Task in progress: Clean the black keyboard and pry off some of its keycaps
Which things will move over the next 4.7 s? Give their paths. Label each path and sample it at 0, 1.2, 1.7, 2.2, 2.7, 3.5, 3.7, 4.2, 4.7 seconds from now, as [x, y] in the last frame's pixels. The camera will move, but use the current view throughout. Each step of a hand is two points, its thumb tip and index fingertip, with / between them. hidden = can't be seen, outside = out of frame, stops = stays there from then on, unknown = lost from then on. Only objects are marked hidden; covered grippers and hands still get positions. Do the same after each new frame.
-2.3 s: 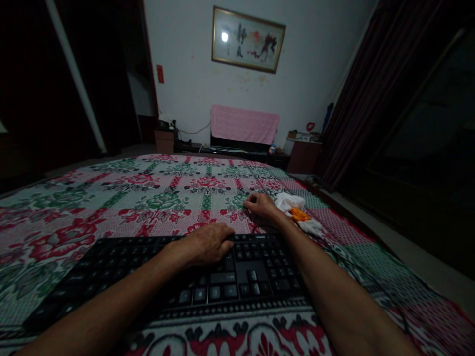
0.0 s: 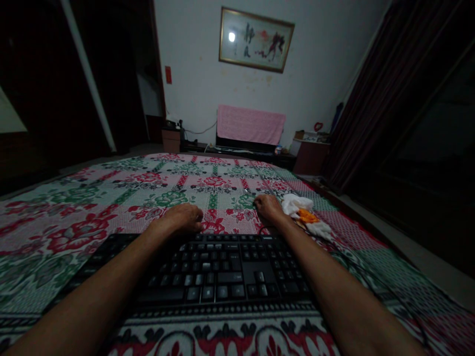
thin keycap puller: [257, 202] [257, 202] [254, 196] [249, 191] [255, 195] [259, 211] [258, 217] [257, 224] [255, 222]
left hand: [200, 226]/[198, 225] [200, 226]/[198, 225] [200, 226]/[199, 224] [200, 226]/[199, 223] [200, 226]/[198, 225] [199, 226]/[198, 225] [204, 226]/[205, 223] [231, 245]/[234, 242] [231, 246]/[236, 244]
right hand: [257, 202]/[256, 204] [257, 205]/[253, 203] [256, 202]/[252, 201] [255, 199]/[251, 197] [255, 198]/[253, 197] [259, 187]/[255, 201] [255, 206]/[259, 213] [258, 232]/[255, 224] [255, 233]/[252, 230]

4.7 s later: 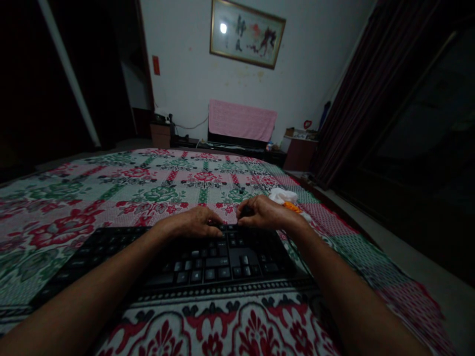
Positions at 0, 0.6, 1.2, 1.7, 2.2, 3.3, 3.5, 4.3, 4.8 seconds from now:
left hand: [220, 235]/[224, 234] [220, 234]/[224, 233] [220, 235]/[222, 234] [220, 235]/[223, 233] [222, 235]/[223, 233] [222, 236]/[224, 234] [222, 236]/[224, 234] [220, 235]/[223, 226] [222, 280]/[219, 228]
right hand: [242, 223]/[240, 221] [241, 221]/[239, 219] [240, 222]/[238, 220] [241, 222]/[238, 216] [239, 219]/[238, 216] [241, 218]/[240, 213] [242, 220]/[240, 214] [243, 212]/[242, 210] [245, 218]/[243, 215]

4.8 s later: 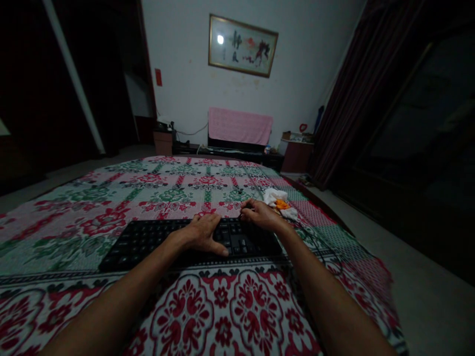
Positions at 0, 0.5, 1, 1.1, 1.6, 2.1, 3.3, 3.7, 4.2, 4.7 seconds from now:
thin keycap puller: [243, 212] [242, 211] [240, 211] [240, 212] [238, 210] [239, 211] [240, 212] [242, 209] [241, 210] [240, 193]
black keycap: hidden hidden hidden hidden hidden hidden hidden hidden [238, 215] [238, 198]
right hand: [242, 212]/[241, 209] [241, 212]/[238, 210] [240, 213]/[237, 211] [239, 212]/[237, 211] [238, 211]/[236, 211] [239, 211]/[238, 209] [240, 209]/[238, 208] [243, 210]/[239, 211] [241, 216]/[238, 216] [240, 196]/[238, 196]

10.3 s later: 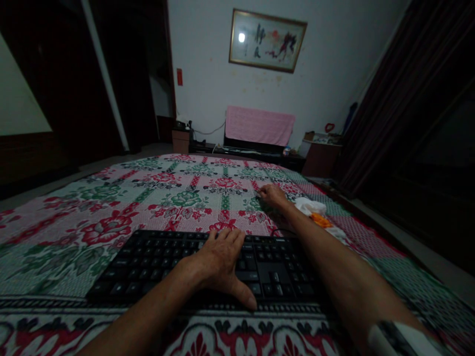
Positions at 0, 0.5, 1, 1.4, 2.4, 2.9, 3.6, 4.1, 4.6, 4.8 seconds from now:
thin keycap puller: [261, 193] [265, 195] [264, 196] [265, 195] [257, 195] [263, 192] [259, 195] [271, 188] [285, 203] [276, 211]
right hand: [263, 193]/[260, 193] [270, 200]/[264, 196] [266, 200]/[262, 199] [265, 199]/[262, 196] [259, 196]/[258, 198] [266, 193]/[261, 192] [261, 199]/[255, 196] [270, 185]/[264, 183] [293, 180]/[283, 198] [276, 208]/[277, 208]

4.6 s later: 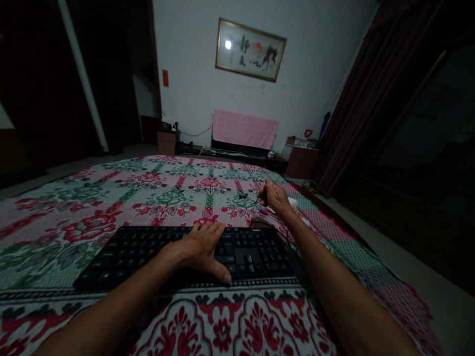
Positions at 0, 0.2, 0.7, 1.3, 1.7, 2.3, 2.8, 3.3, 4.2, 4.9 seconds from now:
thin keycap puller: [260, 198] [252, 204] [242, 219] [242, 217] stops
right hand: [265, 178]/[258, 193] [251, 201]/[253, 202] [244, 219]/[243, 214] [240, 222]/[239, 218] [238, 225]/[237, 219] [239, 225]/[237, 221] [239, 224]/[237, 220] [239, 222]/[238, 218] [240, 223]/[241, 217] [239, 223]/[237, 220]

